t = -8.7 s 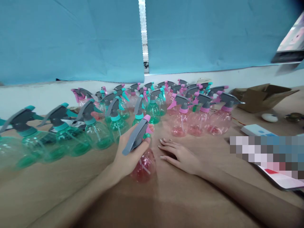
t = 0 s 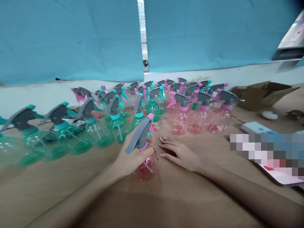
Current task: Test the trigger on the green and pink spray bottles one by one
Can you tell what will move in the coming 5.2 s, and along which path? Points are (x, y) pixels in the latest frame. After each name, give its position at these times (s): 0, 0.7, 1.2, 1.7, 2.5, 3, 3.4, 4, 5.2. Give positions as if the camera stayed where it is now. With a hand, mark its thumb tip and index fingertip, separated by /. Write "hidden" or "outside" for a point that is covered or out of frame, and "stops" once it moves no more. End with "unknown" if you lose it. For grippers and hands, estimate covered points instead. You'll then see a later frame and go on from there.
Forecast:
pink spray bottle: (145, 155) (147, 155) (148, 155) (153, 155) (160, 154) (159, 126) (159, 121) stops
pink spray bottle: (181, 117) (181, 117) (181, 117) (181, 117) (181, 117) (181, 117) (181, 117) (181, 117) (188, 127)
right hand: (163, 157)/(158, 146) (163, 156)/(158, 145) (163, 156)/(158, 147) (174, 160)/(165, 144) (160, 169)/(163, 142) (158, 136)/(163, 118) (157, 129)/(163, 116) (173, 126)/(173, 118) (180, 133)/(191, 122)

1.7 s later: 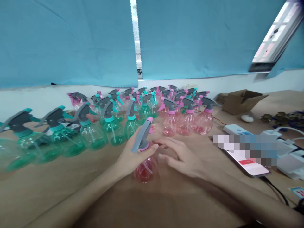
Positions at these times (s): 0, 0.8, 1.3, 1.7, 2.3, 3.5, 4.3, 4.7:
pink spray bottle: (141, 151) (147, 151) (149, 128) (150, 124) stops
pink spray bottle: (170, 119) (170, 119) (170, 119) (170, 119) (170, 119) (175, 129) (147, 160) (129, 157)
right hand: (160, 157)/(153, 143) (148, 165)/(151, 142) (149, 137)/(154, 121) (148, 131)/(154, 120) (162, 128)/(163, 122) (168, 135)/(178, 124) (137, 188)/(145, 150) (149, 161)/(144, 155)

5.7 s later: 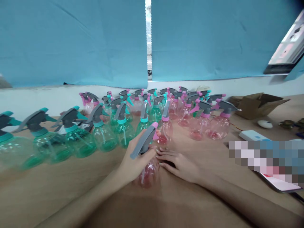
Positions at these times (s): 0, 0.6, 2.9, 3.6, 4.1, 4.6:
left hand: (154, 146)/(158, 132) (155, 148)/(158, 133) (156, 148)/(156, 129) (152, 150)/(155, 142) (151, 150)/(153, 148) unknown

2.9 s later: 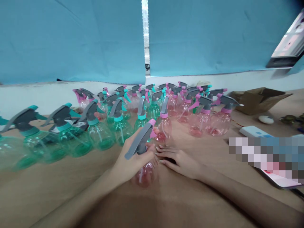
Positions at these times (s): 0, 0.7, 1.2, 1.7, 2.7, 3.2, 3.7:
left hand: (153, 147)/(154, 127) (149, 149)/(152, 141) (148, 149)/(151, 147) unknown

